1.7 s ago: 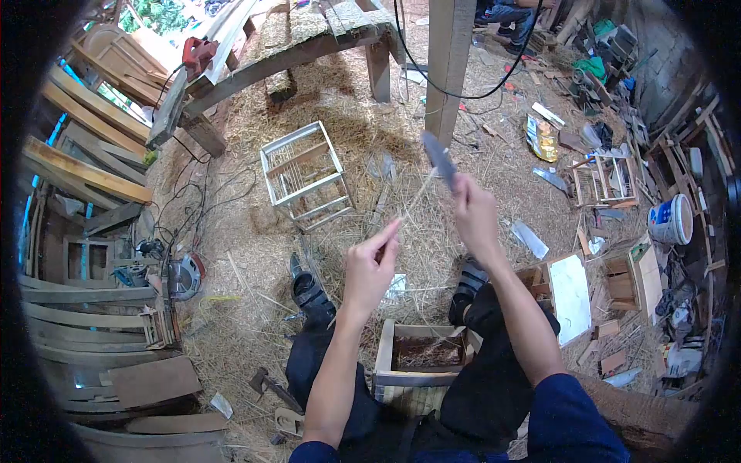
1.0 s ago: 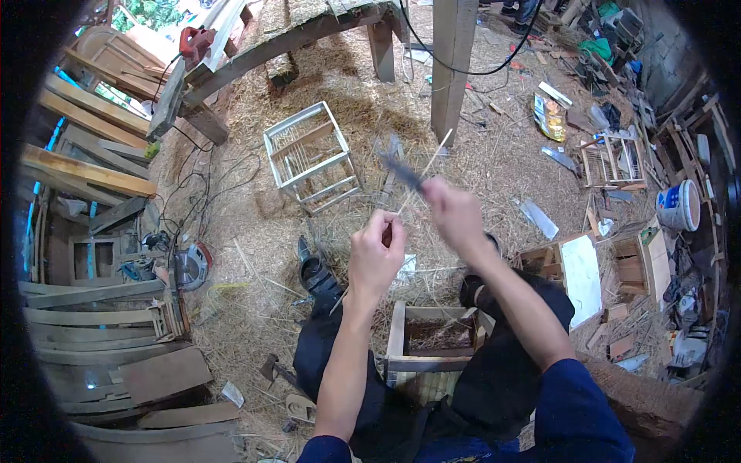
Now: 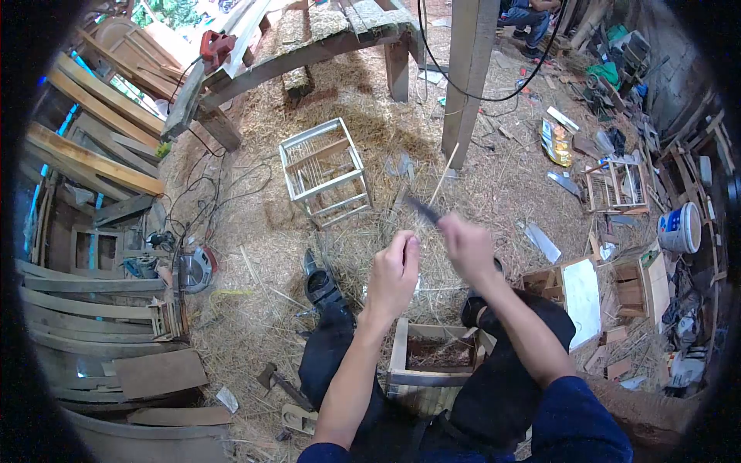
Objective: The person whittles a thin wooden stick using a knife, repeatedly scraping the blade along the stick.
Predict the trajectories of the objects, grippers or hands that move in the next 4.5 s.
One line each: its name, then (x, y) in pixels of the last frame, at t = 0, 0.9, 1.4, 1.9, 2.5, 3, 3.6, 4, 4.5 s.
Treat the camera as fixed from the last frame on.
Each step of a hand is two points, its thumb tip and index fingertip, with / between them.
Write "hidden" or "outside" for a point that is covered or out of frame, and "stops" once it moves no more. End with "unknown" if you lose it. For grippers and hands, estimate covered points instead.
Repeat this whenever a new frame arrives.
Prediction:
steel knife with dark handle: (433, 216) (440, 195) (470, 176) (414, 227) (427, 224) (406, 228) (461, 173) (481, 173) (413, 241)
thin wooden stick: (418, 229) (419, 226) (412, 227) (370, 224) (383, 163) (405, 168) (413, 214) (410, 176) (425, 191)
left hand: (414, 240)/(413, 238) (417, 239)/(417, 229) (407, 239)/(411, 226) (387, 235)/(382, 222) (411, 238)/(416, 234) (397, 232)/(405, 234) (415, 267)/(420, 269) (396, 245)/(399, 230) (414, 243)/(412, 218)
right hand: (443, 221)/(441, 222) (455, 203)/(454, 213) (471, 189)/(480, 187) (416, 245)/(425, 240) (416, 238)/(409, 236) (421, 238)/(415, 222) (468, 196)/(467, 184) (495, 183)/(493, 174) (431, 245)/(425, 225)

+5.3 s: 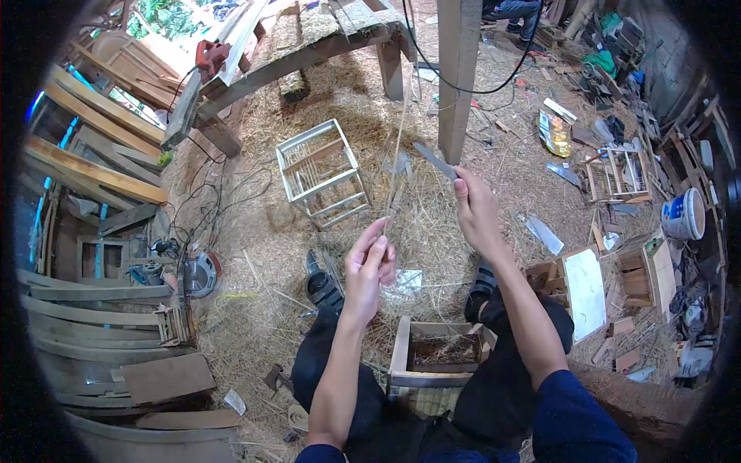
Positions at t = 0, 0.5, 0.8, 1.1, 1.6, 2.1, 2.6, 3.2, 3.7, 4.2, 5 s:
steel knife with dark handle: (445, 169) (409, 215) (411, 212) (410, 234) (446, 190) (447, 177) (441, 183) (445, 168) (408, 222) (436, 197) (430, 190)
thin wooden stick: (397, 156) (420, 181) (420, 196) (434, 176) (434, 192) (427, 201) (421, 211) (417, 221) (413, 219) (404, 220) (408, 233)
left hand: (383, 240)/(385, 219) (404, 237)/(406, 222) (410, 233)/(413, 214) (412, 236)/(414, 217) (421, 234)/(424, 217) (418, 224)/(422, 210) (417, 226)/(421, 209) (412, 235)/(414, 219) (413, 232)/(414, 215) (401, 227)/(403, 214) (410, 237)/(413, 234)
right hand: (456, 179)/(455, 169) (418, 220)/(407, 213) (419, 223)/(409, 209) (418, 243)/(411, 207) (451, 202)/(449, 172) (452, 187)/(452, 168) (446, 196)/(447, 174) (454, 183)/(457, 166) (421, 223)/(422, 212) (436, 189)/(433, 190) (444, 193)/(440, 206)

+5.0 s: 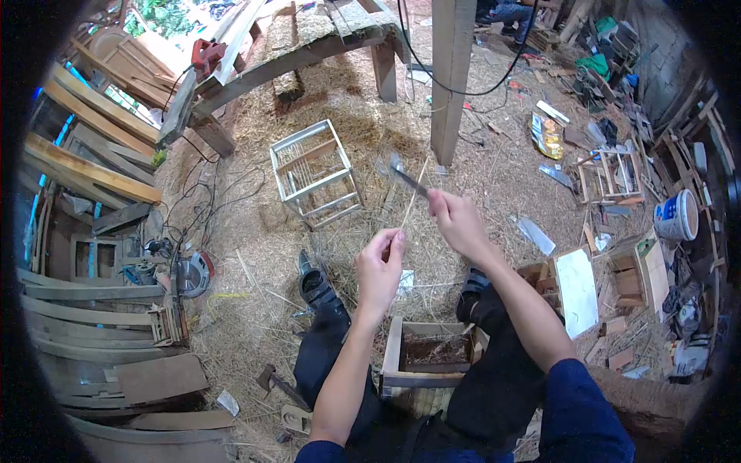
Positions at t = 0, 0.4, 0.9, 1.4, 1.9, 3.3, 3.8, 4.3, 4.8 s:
steel knife with dark handle: (421, 190) (415, 199) (416, 204) (434, 188) (411, 214) (410, 208) (432, 196) (436, 186) (423, 205)
thin wooden stick: (399, 231) (383, 241) (389, 246) (393, 246) (385, 245) (396, 238) (387, 244) (387, 244) (407, 235)
right hand: (435, 192)/(432, 205) (426, 201)/(429, 225) (426, 200)/(430, 232) (443, 184)/(439, 216) (421, 212)/(426, 234) (425, 206)/(430, 229) (439, 197)/(440, 224) (445, 188)/(445, 217) (441, 199)/(440, 217)

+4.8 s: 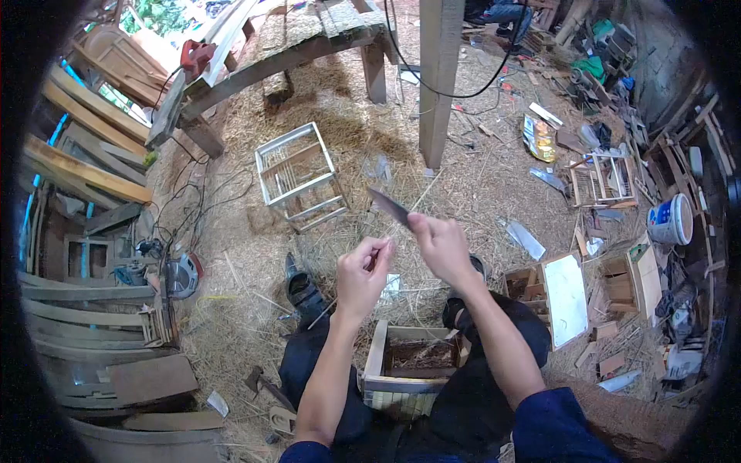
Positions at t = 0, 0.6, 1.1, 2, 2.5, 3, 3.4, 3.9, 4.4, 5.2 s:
steel knife with dark handle: (401, 214) (445, 184) (430, 177) (401, 199) (393, 205) (411, 183) (416, 185) (430, 185) (434, 186) (425, 179)
thin wooden stick: (383, 244) (409, 225) (415, 209) (380, 242) (383, 227) (403, 209) (414, 202) (406, 236) (402, 235) (401, 221)
left hand: (389, 246)/(390, 241) (417, 223)/(415, 220) (417, 208)/(420, 200) (385, 243)/(385, 231) (385, 232)/(384, 220) (409, 211)/(409, 200) (417, 208)/(413, 196) (413, 237)/(416, 225) (405, 236)/(407, 231) (407, 221)/(406, 213)
right hand: (418, 208)/(419, 226) (457, 184)/(446, 204) (443, 177)/(439, 194) (410, 206)/(408, 219) (408, 203)/(403, 210) (426, 186)/(420, 193) (433, 182)/(427, 205) (440, 189)/(431, 204) (441, 191)/(433, 203) (431, 186)/(427, 196)

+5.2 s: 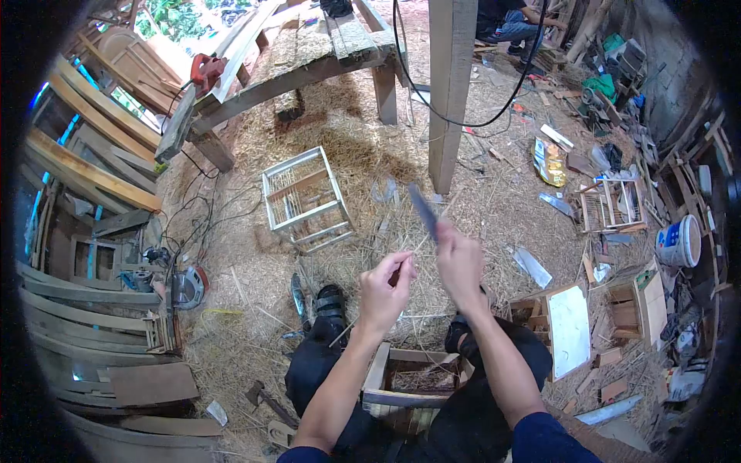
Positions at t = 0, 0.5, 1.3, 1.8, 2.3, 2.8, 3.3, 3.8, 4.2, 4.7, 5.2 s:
steel knife with dark handle: (430, 219) (399, 246) (431, 237) (418, 242) (428, 239) (419, 239) (403, 239) (379, 258) (373, 269) (377, 269) (420, 219)
thin wooden stick: (403, 262) (394, 268) (370, 292) (357, 255) (360, 167) (332, 201) (382, 188) (391, 180) (392, 219) (392, 201) (397, 228)
left hand: (409, 262)/(409, 254) (398, 267)/(399, 259) (397, 281)/(399, 266) (387, 257)/(384, 236) (406, 256)/(403, 247) (379, 261)/(388, 261) (378, 259)/(390, 263) (384, 258)/(394, 259) (384, 268)/(390, 259) (376, 275)/(379, 291) (379, 292)/(389, 300)
right hand: (434, 228)/(431, 235) (412, 249)/(412, 250) (413, 254)/(444, 245) (417, 257)/(427, 254) (412, 251)/(412, 262) (407, 253)/(408, 251) (408, 262)/(410, 240) (403, 268)/(397, 251) (402, 277)/(396, 257) (410, 270)/(402, 257) (444, 235)/(444, 220)

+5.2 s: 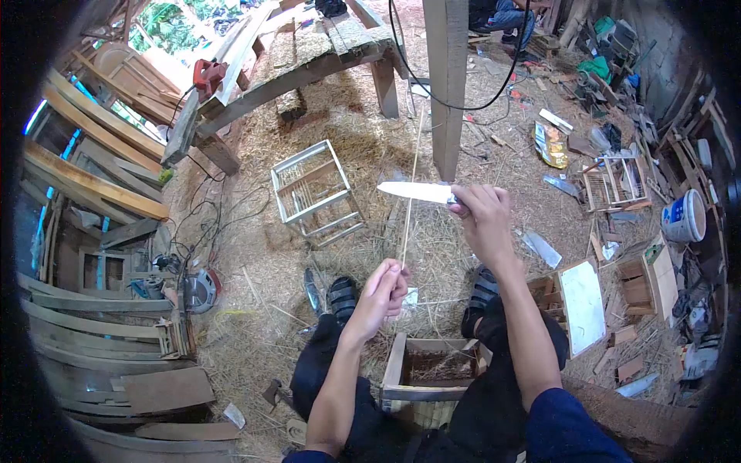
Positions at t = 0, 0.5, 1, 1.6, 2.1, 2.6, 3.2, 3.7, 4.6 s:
steel knife with dark handle: (432, 192) (410, 217) (446, 185) (491, 166) (433, 205) (408, 241) (411, 231) (450, 188) (488, 187)
thin wooden stick: (410, 203) (394, 229) (427, 230) (402, 270) (402, 228) (411, 210) (411, 200) (421, 224) (400, 259)
left hand: (397, 265)/(407, 274) (391, 233)/(403, 236) (427, 238)/(432, 248) (404, 281)/(410, 289) (399, 251)/(408, 260) (409, 243)/(418, 246) (407, 236)/(414, 245) (417, 233)/(423, 244) (395, 266)/(408, 255)
right hand: (456, 206)/(454, 191) (436, 226)/(434, 212) (465, 198)/(467, 184) (505, 181)/(508, 169) (449, 220)/(449, 208) (434, 245)/(428, 229) (437, 232)/(430, 217) (472, 197)/(470, 178) (501, 199)/(501, 190)

